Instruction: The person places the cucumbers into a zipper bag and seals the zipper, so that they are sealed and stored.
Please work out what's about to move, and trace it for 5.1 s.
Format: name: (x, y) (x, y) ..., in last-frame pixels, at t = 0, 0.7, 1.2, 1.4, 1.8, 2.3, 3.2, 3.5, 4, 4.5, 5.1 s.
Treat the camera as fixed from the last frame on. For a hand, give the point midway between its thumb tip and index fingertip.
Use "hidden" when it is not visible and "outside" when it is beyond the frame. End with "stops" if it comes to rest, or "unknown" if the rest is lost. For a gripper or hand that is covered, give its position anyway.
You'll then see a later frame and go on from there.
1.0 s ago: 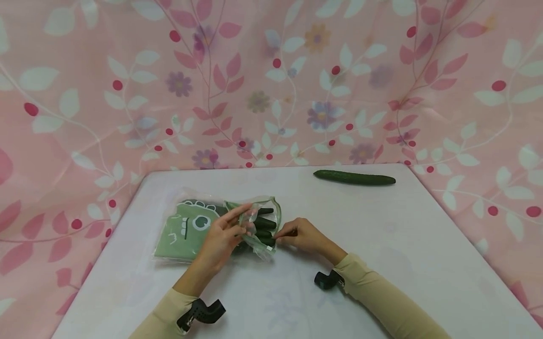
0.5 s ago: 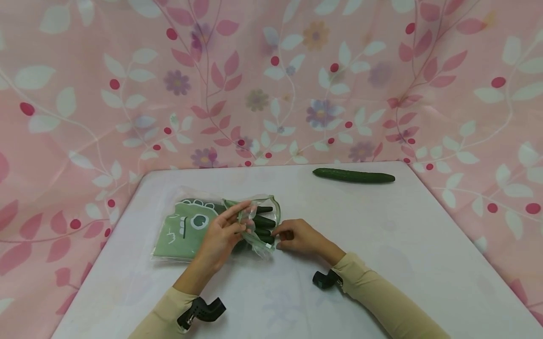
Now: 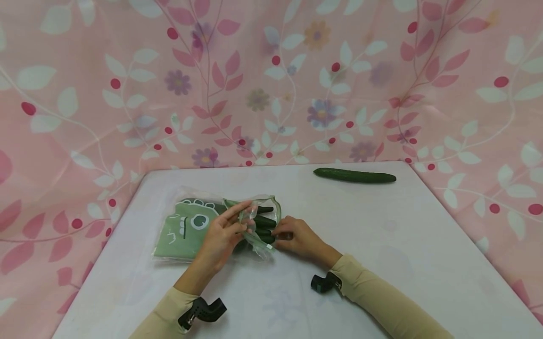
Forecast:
right hand: (270, 242) (267, 238) (264, 244) (263, 245) (266, 251) (266, 249) (288, 220) (314, 202) (356, 180) (379, 177) (383, 183)

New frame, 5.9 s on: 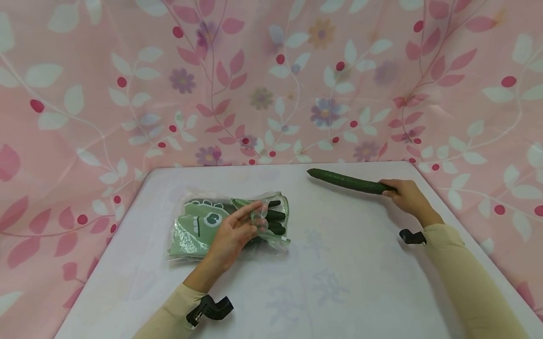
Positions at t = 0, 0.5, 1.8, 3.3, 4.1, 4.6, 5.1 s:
long dark green cucumber: (352, 184) (342, 192) (305, 208) (273, 210) (276, 211) (274, 209) (272, 208)
right hand: (380, 188) (373, 196) (337, 208) (299, 209) (314, 213) (313, 211) (307, 210)

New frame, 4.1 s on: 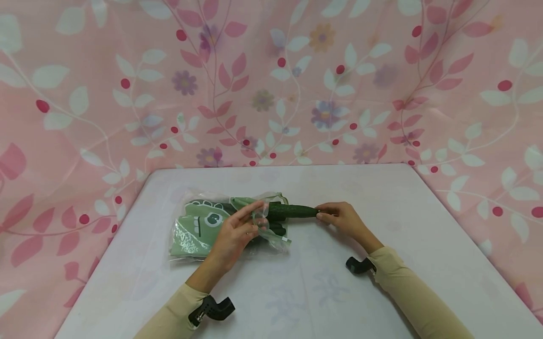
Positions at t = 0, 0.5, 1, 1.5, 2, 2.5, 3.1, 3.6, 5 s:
long dark green cucumber: (277, 211) (275, 209) (273, 208) (271, 208) (256, 210) (250, 210) (248, 210) hidden hidden
left hand: (257, 215) (258, 215) (259, 216) (260, 216) (260, 216) (260, 216) (259, 215) (265, 211) (275, 212)
right hand: (315, 214) (313, 211) (307, 211) (302, 211) (287, 210) (277, 209) (288, 210) (290, 238) (286, 236)

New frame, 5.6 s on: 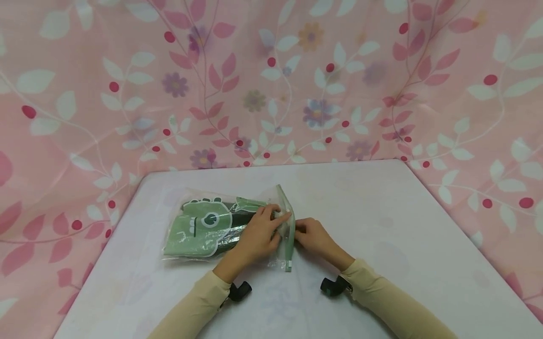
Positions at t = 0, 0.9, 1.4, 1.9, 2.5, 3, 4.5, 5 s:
left hand: (282, 223) (279, 266) (279, 261) (282, 264) (280, 268) stops
right hand: (286, 235) (288, 269) (288, 264) (287, 262) (286, 249) (286, 237) (285, 221) (285, 218)

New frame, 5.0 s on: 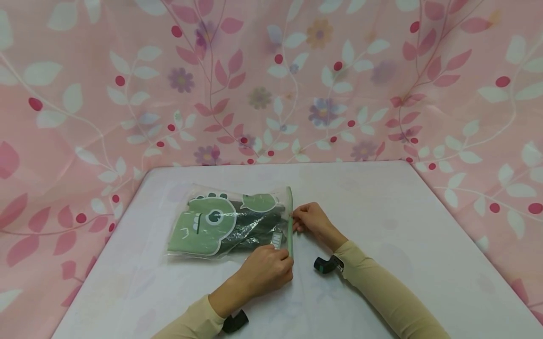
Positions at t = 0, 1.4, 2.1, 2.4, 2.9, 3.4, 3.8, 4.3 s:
right hand: (289, 217) (288, 208) (288, 204) (288, 203) (288, 200) (288, 197) stops

